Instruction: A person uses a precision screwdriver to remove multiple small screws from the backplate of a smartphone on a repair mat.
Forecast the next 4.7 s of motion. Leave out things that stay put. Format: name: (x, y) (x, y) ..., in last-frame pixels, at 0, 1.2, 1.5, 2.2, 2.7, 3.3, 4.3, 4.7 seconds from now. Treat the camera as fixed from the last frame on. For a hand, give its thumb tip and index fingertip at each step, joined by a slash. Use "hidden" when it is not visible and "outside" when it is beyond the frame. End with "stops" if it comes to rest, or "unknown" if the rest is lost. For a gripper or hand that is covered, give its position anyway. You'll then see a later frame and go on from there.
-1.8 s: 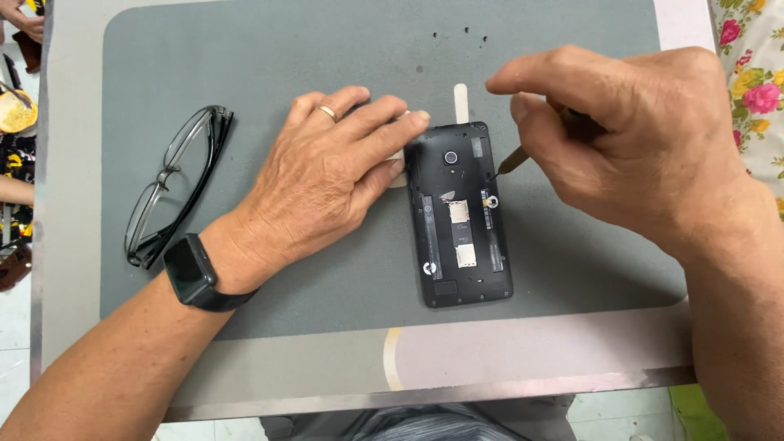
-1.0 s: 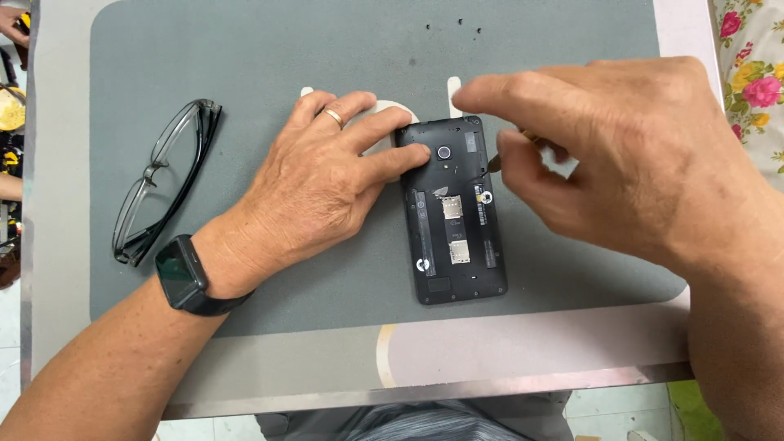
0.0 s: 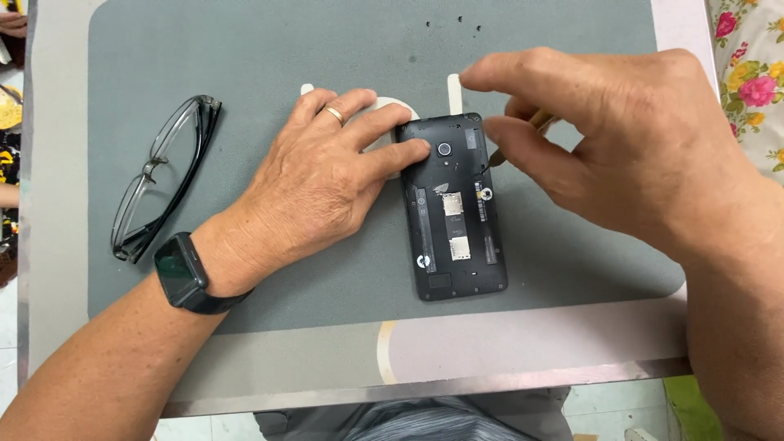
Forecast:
brass precision screwdriver: (537, 124) (521, 140) (523, 141) (526, 144) (537, 127) (530, 140) (544, 134) (542, 135)
right hand: (505, 114)/(477, 83) (532, 145)/(453, 110) (533, 149)/(457, 112) (535, 111)/(477, 113) (518, 110)/(478, 91) (518, 137)/(469, 125) (512, 101)/(514, 106) (502, 115)/(512, 103)

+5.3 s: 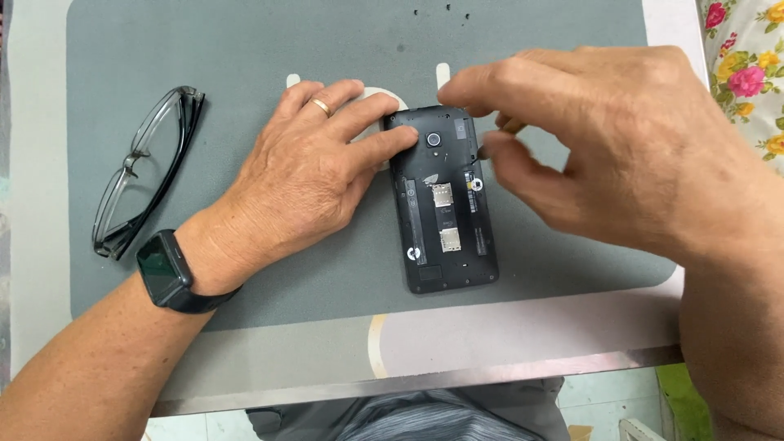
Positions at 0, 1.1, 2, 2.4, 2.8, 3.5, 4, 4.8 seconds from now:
brass precision screwdriver: (514, 126) (532, 126) (526, 124) (521, 124) (524, 120) (531, 119) (534, 118) (525, 120)
left hand: (375, 148)/(409, 135) (379, 149)/(408, 135) (372, 150)/(409, 135) (373, 149)/(408, 135) (374, 150)/(410, 134) (374, 146)/(408, 135) (378, 146)/(407, 135) (358, 160)/(421, 138)
right hand: (508, 124)/(455, 97) (521, 120)/(537, 128) (508, 125)/(465, 91) (499, 119)/(468, 81) (493, 110)/(470, 80) (504, 119)/(477, 87) (493, 115)/(485, 92) (521, 110)/(464, 98)

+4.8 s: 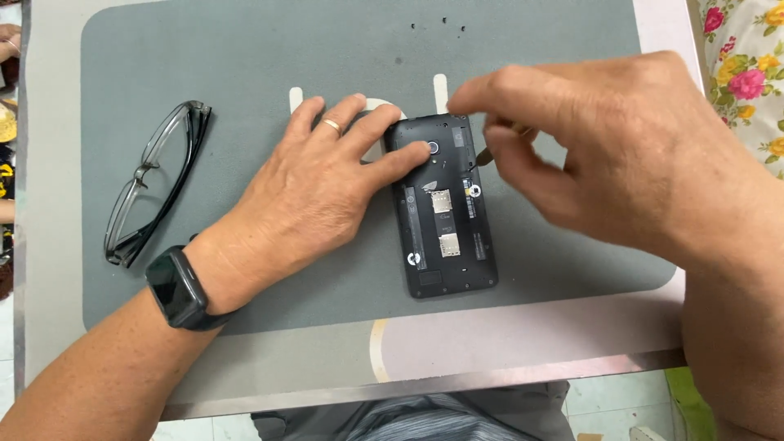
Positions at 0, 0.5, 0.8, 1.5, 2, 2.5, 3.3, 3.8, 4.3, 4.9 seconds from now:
left hand: (359, 169)/(420, 147) (367, 164)/(405, 147) (358, 167)/(391, 161) (365, 157)/(419, 145) (359, 164)/(385, 161) (352, 175)/(372, 182) (358, 164)/(410, 140) (364, 168)/(414, 140) (360, 169)/(413, 146) (359, 163)/(418, 141)
right hand: (515, 120)/(460, 109) (493, 125)/(479, 102) (488, 133)/(472, 105) (520, 118)/(467, 96) (486, 116)/(484, 105) (518, 116)/(463, 99) (530, 124)/(459, 108) (483, 118)/(471, 104) (516, 144)/(441, 113) (506, 115)/(484, 98)

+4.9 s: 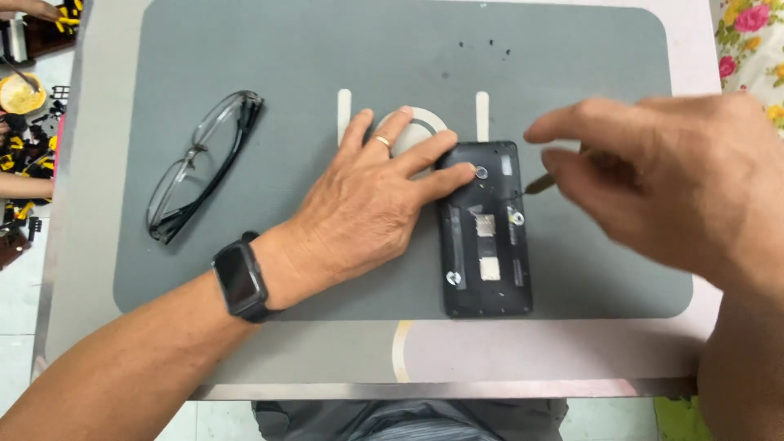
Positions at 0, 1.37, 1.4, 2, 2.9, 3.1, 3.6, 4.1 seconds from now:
brass precision screwdriver: (578, 159) (583, 179) (582, 180) (588, 172) (581, 176) (581, 176) (568, 184) (572, 184)
left hand: (405, 181)/(468, 165) (457, 230)/(468, 171) stops
right hand: (559, 148)/(539, 131) (558, 162)/(536, 150) (558, 164)/(536, 154) (553, 156)/(546, 145) (579, 171)/(531, 144) (561, 159)/(534, 150) (583, 191)/(509, 168) (553, 169)/(525, 155)

